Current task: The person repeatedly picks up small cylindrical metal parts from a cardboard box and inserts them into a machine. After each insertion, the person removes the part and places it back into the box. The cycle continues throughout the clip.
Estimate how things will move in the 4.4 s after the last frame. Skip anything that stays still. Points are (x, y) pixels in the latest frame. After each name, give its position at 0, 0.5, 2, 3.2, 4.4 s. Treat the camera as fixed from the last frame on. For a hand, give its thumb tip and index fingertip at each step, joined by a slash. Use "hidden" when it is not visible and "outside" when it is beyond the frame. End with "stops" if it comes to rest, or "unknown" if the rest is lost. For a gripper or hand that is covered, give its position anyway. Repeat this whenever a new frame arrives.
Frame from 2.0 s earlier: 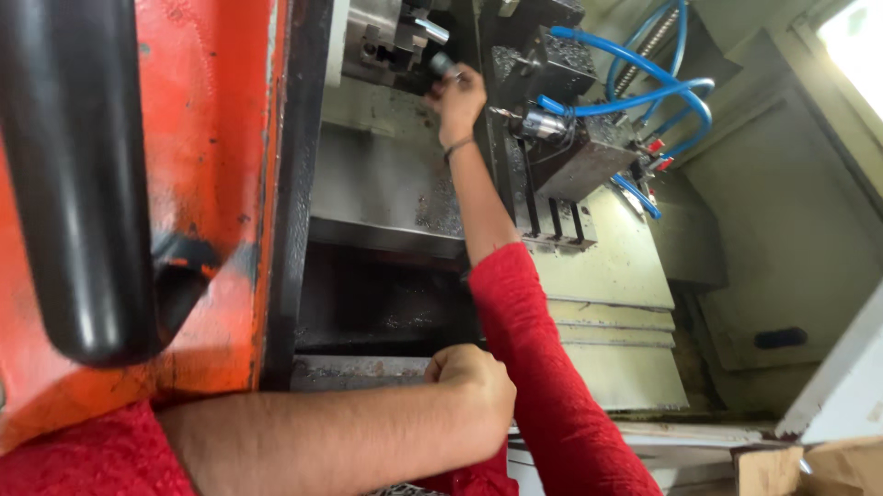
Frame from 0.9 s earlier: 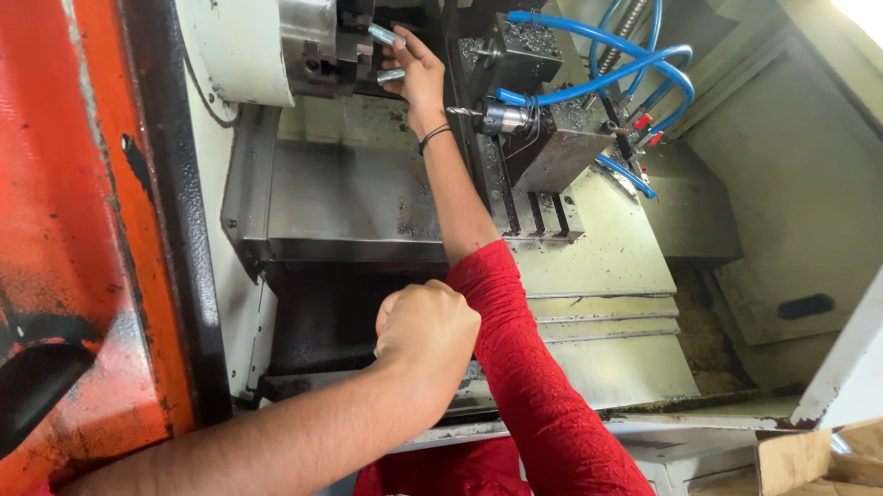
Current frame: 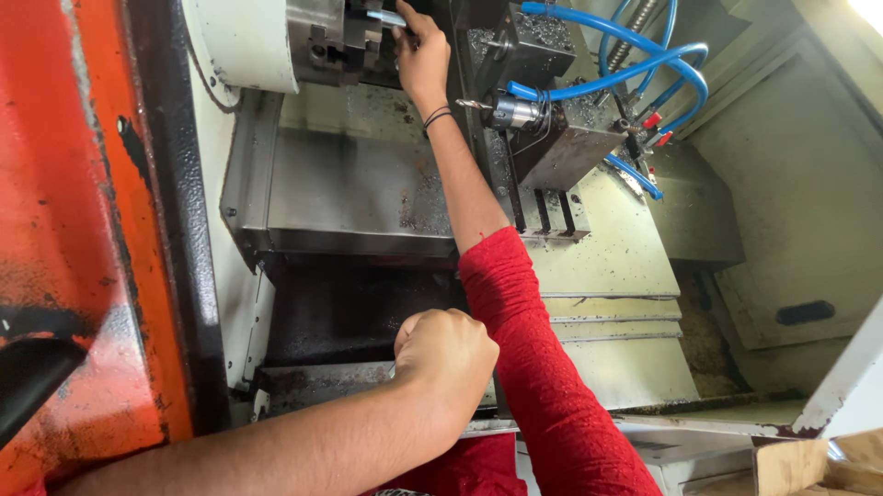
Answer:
small shiny metal cylinder: (389, 18) (385, 13) hidden (468, 47) hidden
left hand: (417, 389)/(431, 370) (411, 395)/(428, 377) (478, 340)/(496, 319) (558, 399)/(571, 380) (544, 393)/(584, 359)
right hand: (397, 28)/(400, 0) (394, 24)/outside outside (569, 366)/(540, 366) (588, 376)/(566, 354)

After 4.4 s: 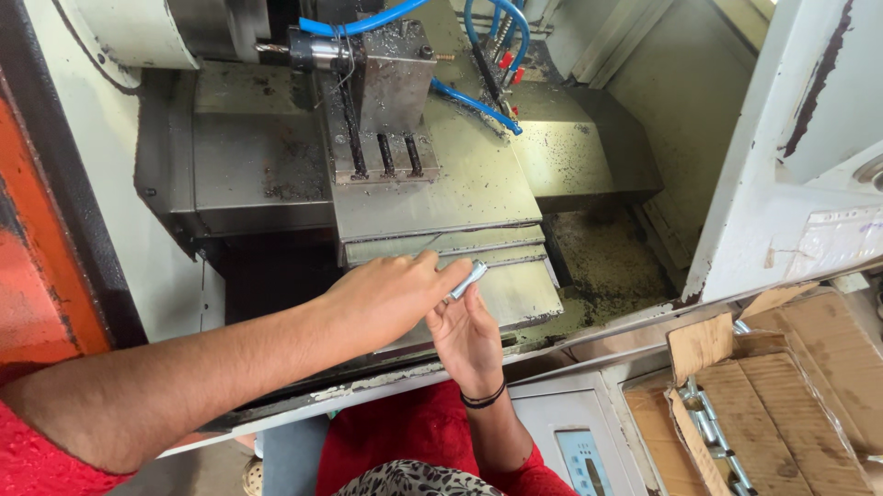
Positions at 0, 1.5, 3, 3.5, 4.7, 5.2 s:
small shiny metal cylinder: hidden hidden (266, 34) (264, 33) (268, 33) (272, 51)
small shiny metal cylinder: (468, 280) (468, 271) outside outside hidden hidden
left hand: (426, 298)/(456, 262) (407, 293)/(422, 264) (303, 340)/(330, 255) (300, 343)/(332, 259) (315, 319)/(338, 272) (307, 333)/(341, 272)
right hand: (476, 286)/(454, 270) (473, 281)/(470, 249) (272, 1)/outside outside (279, 1)/(268, 8) (269, 3)/(268, 16)

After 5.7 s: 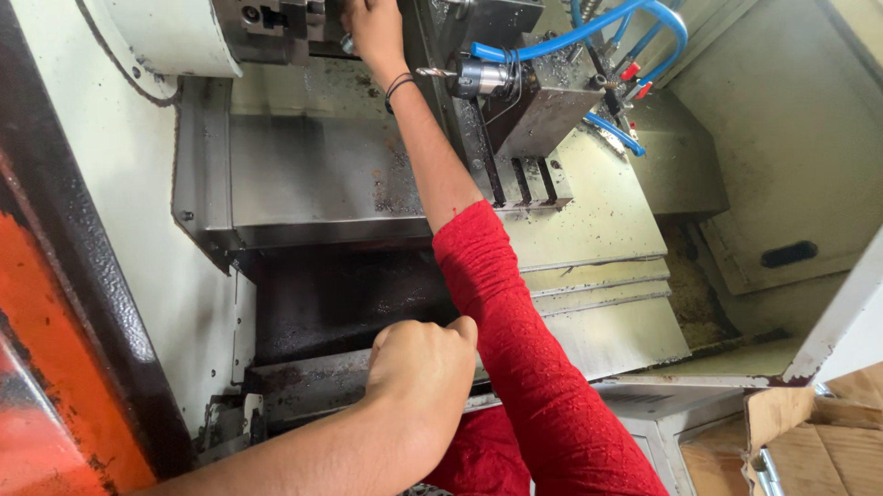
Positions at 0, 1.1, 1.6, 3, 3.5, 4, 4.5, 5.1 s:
left hand: (412, 403)/(439, 334) (436, 350)/(450, 314) (477, 353)/(496, 306) (551, 402)/(533, 374) (552, 412)/(545, 371) (531, 392)/(547, 366) (534, 400)/(556, 375) (525, 398)/(542, 377)
right hand: outside/(350, 15) (369, 56)/outside (650, 295)/(644, 262) (764, 437)/(750, 403) (560, 399)/(562, 365) (525, 384)/(522, 362) (515, 388)/(518, 370) (543, 385)/(548, 353)

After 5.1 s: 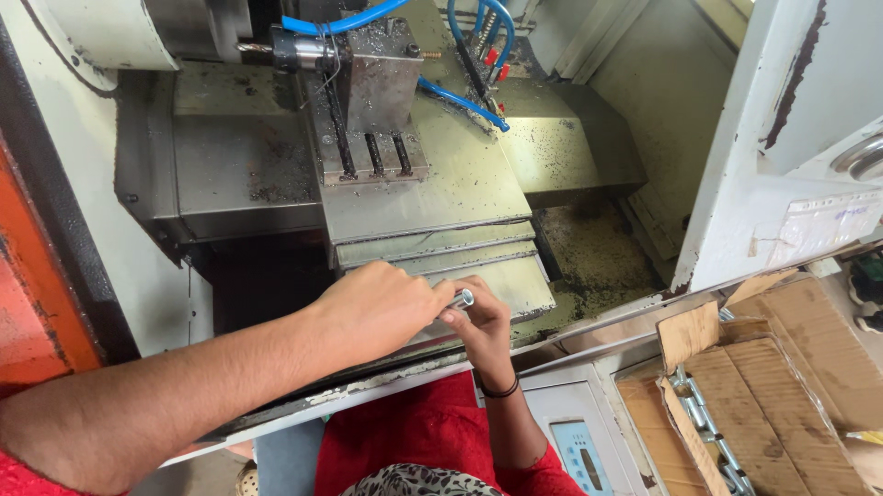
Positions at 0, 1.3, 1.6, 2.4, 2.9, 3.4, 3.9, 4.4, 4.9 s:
small shiny metal cylinder: outside outside outside outside (245, 21) (238, 22) (233, 29) stops
small shiny metal cylinder: (459, 299) (415, 315) (382, 326) (264, 10) outside outside outside stops
left hand: (413, 315)/(426, 295) (363, 330)/(367, 330) (350, 334)/(355, 334) (310, 284)/(311, 266) (302, 300)/(312, 279) (299, 308)/(309, 286) (304, 314)/(314, 295) (306, 316)/(316, 296) (315, 312)/(324, 295)
right hand: (442, 314)/(444, 288) (426, 321)/(432, 288) (406, 330)/(411, 303) (278, 22)/(287, 16) (268, 1)/outside outside outside outside (235, 5)/outside

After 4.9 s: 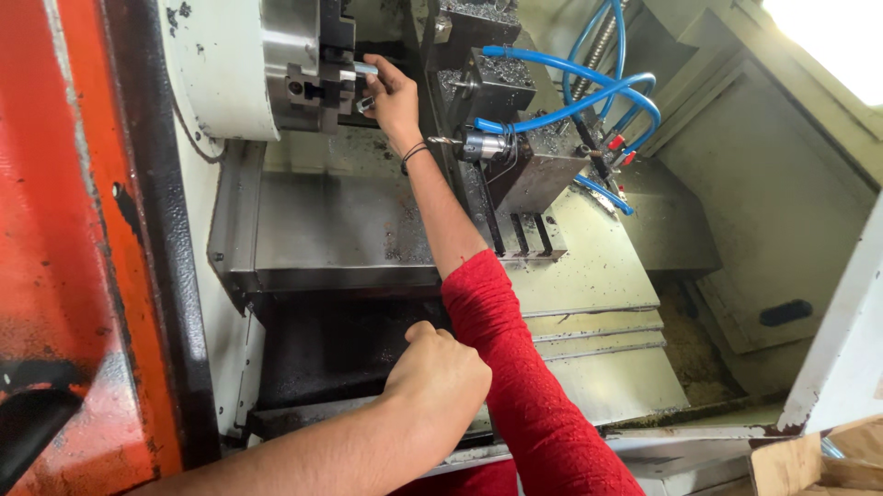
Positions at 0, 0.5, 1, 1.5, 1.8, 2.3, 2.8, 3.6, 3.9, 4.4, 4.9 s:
small shiny metal cylinder: (366, 103) (363, 108) (451, 265) outside outside hidden hidden hidden hidden hidden hidden
small shiny metal cylinder: hidden hidden hidden (449, 366) (445, 372) (490, 395) (505, 399) (529, 406) (517, 414) (512, 417) (508, 419)
left hand: (430, 415)/(439, 394) (431, 397)/(436, 390) (450, 364)/(447, 351) (448, 386)/(434, 365) (442, 390)/(432, 367) (482, 420)/(481, 393) (524, 428)/(509, 405) (506, 445)/(501, 389) (496, 449)/(467, 417) (482, 438)/(469, 416) (480, 436)/(467, 417)
right hand: (368, 77)/(367, 56) (364, 79)/(367, 58) (446, 275)/(437, 241) outside outside outside (575, 420)/(575, 384) (520, 408)/(517, 394) (505, 423)/(503, 409) (493, 429)/(496, 407) (491, 429)/(495, 408)

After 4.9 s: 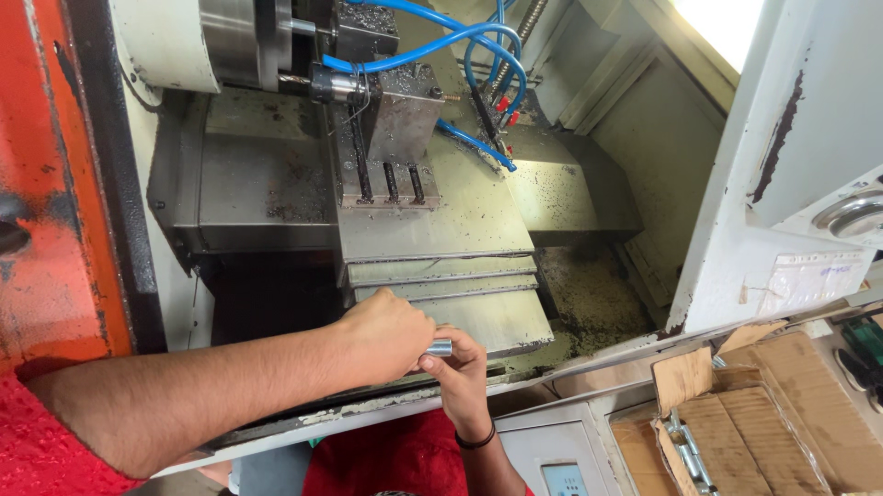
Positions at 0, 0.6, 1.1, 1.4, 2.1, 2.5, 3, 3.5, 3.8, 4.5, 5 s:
small shiny metal cylinder: (302, 26) (302, 26) (302, 26) (302, 26) (302, 26) (276, 58) (253, 77) hidden hidden hidden hidden
small shiny metal cylinder: (436, 347) (433, 347) (422, 343) (404, 256) (285, 63) (269, 25) (246, 38) (243, 32) (241, 33) (261, 62) (261, 62)
left hand: (411, 363)/(400, 348) (409, 366)/(392, 351) (402, 363)/(384, 349) (366, 348)/(374, 331) (339, 370)/(349, 339) (332, 364)/(341, 333) (332, 362)/(340, 331) (322, 375)/(335, 340) (327, 365)/(338, 336) (335, 348)/(345, 321) (355, 320)/(369, 303)
right hand: (422, 358)/(425, 340) (419, 357)/(423, 336) (425, 348)/(418, 330) (436, 263)/(433, 239) (331, 73)/(323, 69) (325, 43)/(318, 34) (294, 47)/(293, 32) (287, 27)/(295, 44) (285, 47)/(285, 31) (300, 83)/(317, 57) (532, 244)/(528, 229)

